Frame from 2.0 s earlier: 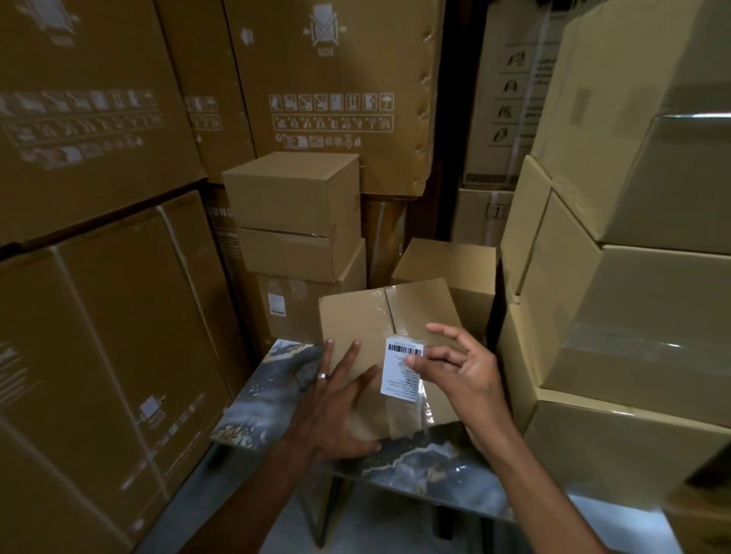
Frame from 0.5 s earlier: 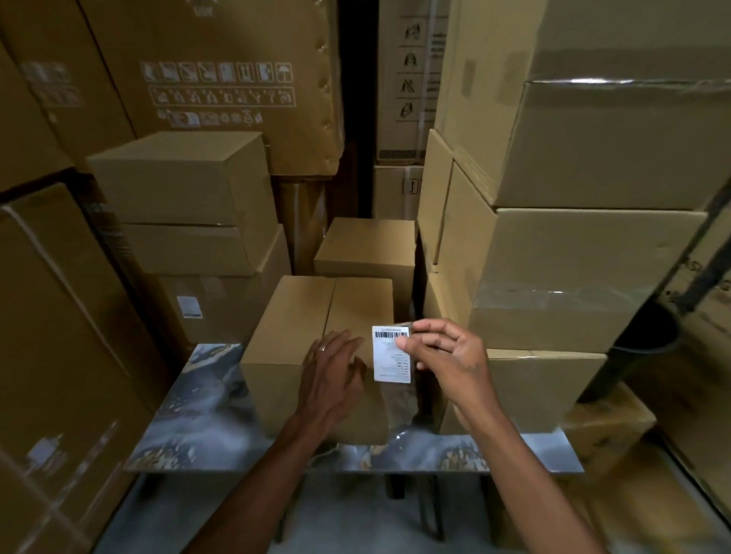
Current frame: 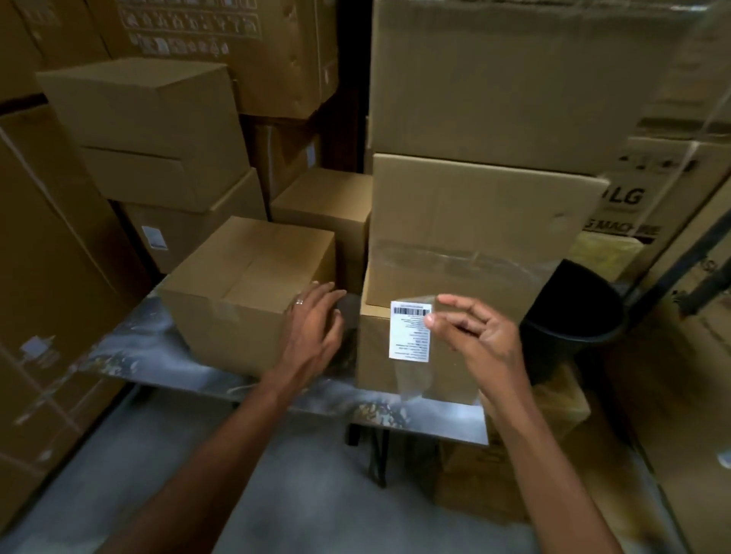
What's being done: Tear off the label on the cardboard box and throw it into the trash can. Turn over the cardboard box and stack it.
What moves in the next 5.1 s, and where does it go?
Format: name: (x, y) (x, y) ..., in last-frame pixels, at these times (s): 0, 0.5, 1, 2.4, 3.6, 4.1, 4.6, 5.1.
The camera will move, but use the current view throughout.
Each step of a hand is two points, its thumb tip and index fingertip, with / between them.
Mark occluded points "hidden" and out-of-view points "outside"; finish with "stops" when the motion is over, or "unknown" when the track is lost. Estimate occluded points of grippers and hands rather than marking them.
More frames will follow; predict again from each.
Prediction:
white barcode label with clear tape: (410, 331) (538, 331) (591, 276) hidden hidden hidden hidden hidden
brown cardboard box with center seam: (249, 291) (249, 291) (249, 291) (249, 291) (284, 287) (300, 287) (306, 287) (306, 287)
small plain brown cardboard box: (326, 208) (326, 208) (326, 208) (326, 208) (326, 208) (326, 208) (324, 191) (337, 198)
left hand: (338, 313)/(341, 294) (370, 321)/(366, 302) (368, 319)/(363, 303) (303, 310)/(305, 294) (254, 281)/(248, 257) (255, 247)/(249, 225) (287, 195)/(286, 183) (299, 208)/(287, 194)
right hand: (427, 319)/(438, 300) (556, 317)/(564, 301) (606, 274)/(643, 252) (436, 317)/(427, 315) (249, 307)/(278, 270) (284, 259)/(297, 254) (306, 209)/(318, 190) (309, 208)/(325, 200)

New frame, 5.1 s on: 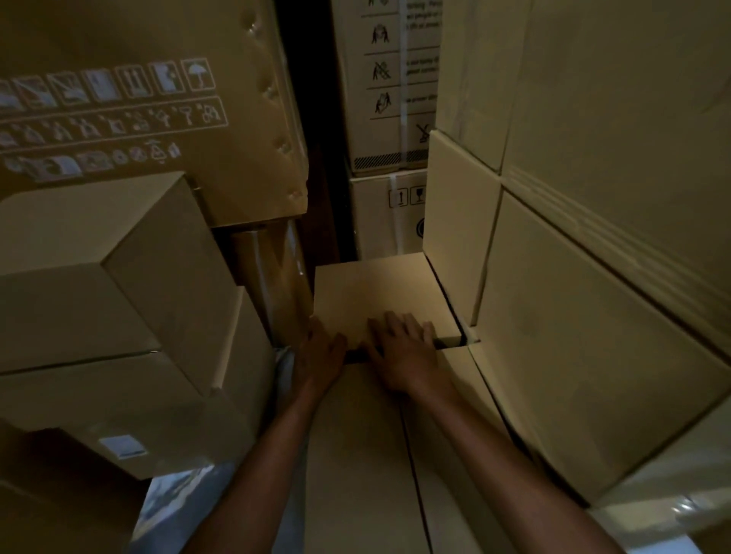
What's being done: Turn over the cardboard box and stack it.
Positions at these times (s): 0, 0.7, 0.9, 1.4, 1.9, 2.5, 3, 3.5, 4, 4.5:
brown cardboard box with side seam: (108, 303) (108, 303) (108, 303) (107, 289) (92, 289) (62, 435) (155, 502) (165, 495) (149, 519) (188, 517)
left hand: (337, 336)/(308, 317) (288, 333)/(277, 313) (211, 360)/(217, 339) outside outside outside outside outside outside outside
right hand: (364, 341)/(373, 316) (334, 346)/(351, 326) (240, 362)/(275, 364) outside (17, 457)/outside outside outside outside outside outside

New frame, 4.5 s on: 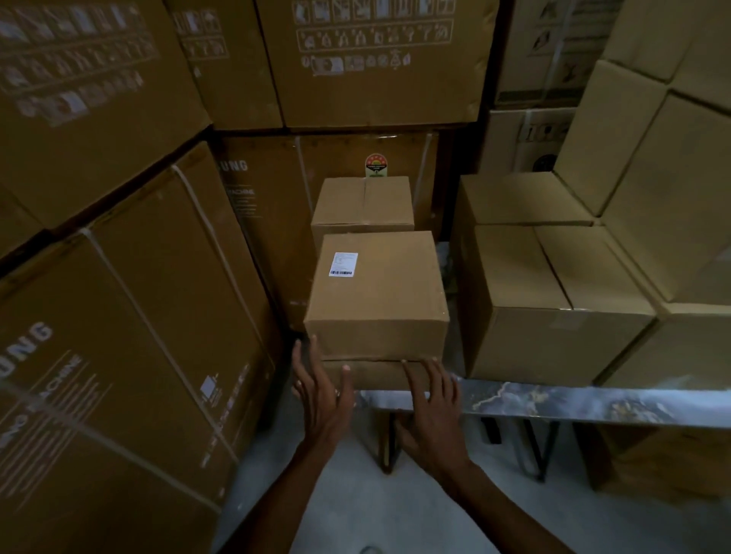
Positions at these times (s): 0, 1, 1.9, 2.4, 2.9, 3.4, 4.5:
brown cardboard box with side seam: (377, 306) (387, 311) (380, 316) (383, 318) (386, 319) (386, 320) (369, 320)
left hand: (349, 368)/(317, 340) (363, 348)/(350, 313) (337, 305)/(350, 291) (356, 293)/(350, 270) (381, 299)/(364, 281) (376, 281)/(371, 259) (371, 291)/(360, 269)
right hand: (395, 420)/(409, 367) (420, 312)/(410, 302) (409, 359)/(394, 283) (380, 371)/(395, 312) (415, 294)/(410, 273) (423, 295)/(422, 279) (424, 292)/(430, 275)

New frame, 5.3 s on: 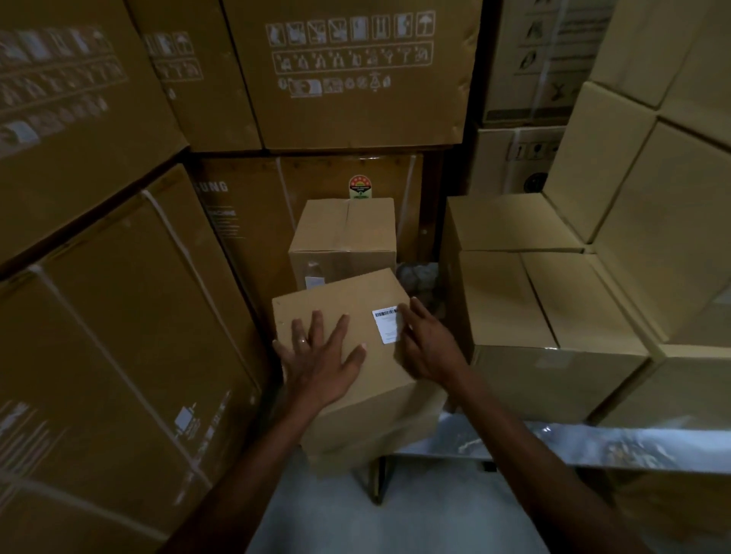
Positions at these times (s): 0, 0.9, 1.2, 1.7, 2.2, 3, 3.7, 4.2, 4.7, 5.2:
brown cardboard box with side seam: (354, 366) (364, 372) (360, 374) (364, 375) (372, 373) stops
left hand: (363, 344)/(343, 312) (360, 312)/(356, 290) (359, 311)/(356, 290) stops
right hand: (400, 332)/(405, 309) (374, 332)/(400, 318) (367, 329)/(401, 312) (363, 318)/(393, 306) (363, 305)/(383, 304) (370, 305)/(385, 309) (377, 296)/(375, 293) (388, 301)/(385, 289) (391, 277)/(391, 278) (402, 324)/(389, 264)

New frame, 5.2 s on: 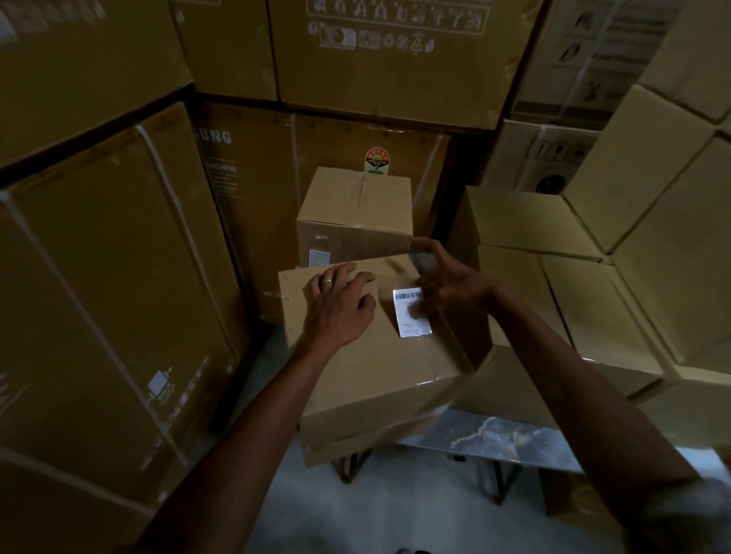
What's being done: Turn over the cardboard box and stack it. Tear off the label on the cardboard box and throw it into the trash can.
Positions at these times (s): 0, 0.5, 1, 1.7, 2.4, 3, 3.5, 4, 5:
white barcode label with clear tape: (411, 312) (415, 311) (413, 306) (453, 286) (632, 339) outside outside outside outside
left hand: (367, 295)/(371, 274) (369, 295)/(371, 275) (369, 297)/(372, 275) (374, 300)/(377, 280) (527, 327)/(536, 305) outside outside outside outside
right hand: (420, 313)/(412, 248) (424, 331)/(413, 283) (423, 322)/(420, 281) (452, 302)/(458, 296) (616, 351)/(614, 340) outside outside outside outside

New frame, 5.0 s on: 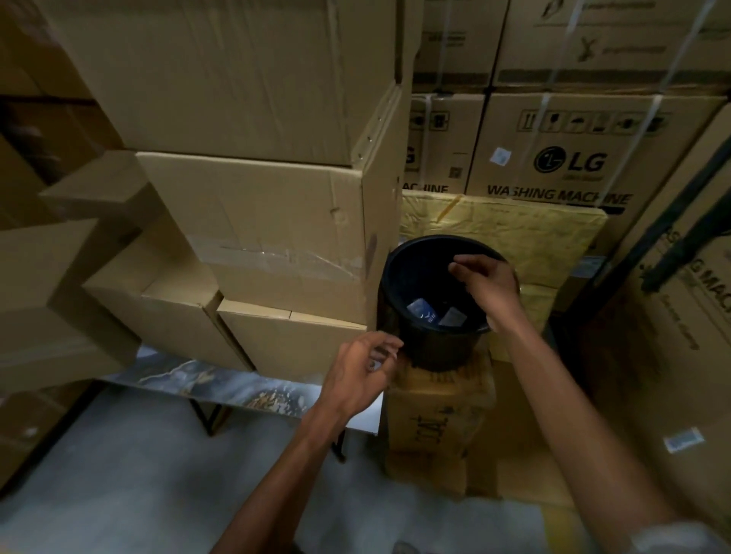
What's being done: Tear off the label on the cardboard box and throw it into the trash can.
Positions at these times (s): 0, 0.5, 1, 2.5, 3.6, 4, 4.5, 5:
brown cardboard box with side seam: (57, 303) (57, 303) (57, 303) (51, 300) outside outside (51, 115) (188, 131)
left hand: (391, 357)/(403, 344) (335, 364)/(343, 355) (215, 376)/(224, 365) outside outside outside outside (142, 158)/(126, 115)
right hand: (451, 264)/(454, 260) (350, 311)/(332, 309) (196, 373)/(187, 373) (4, 259)/(34, 234) outside outside outside/(9, 75) (148, 138)/(158, 101)

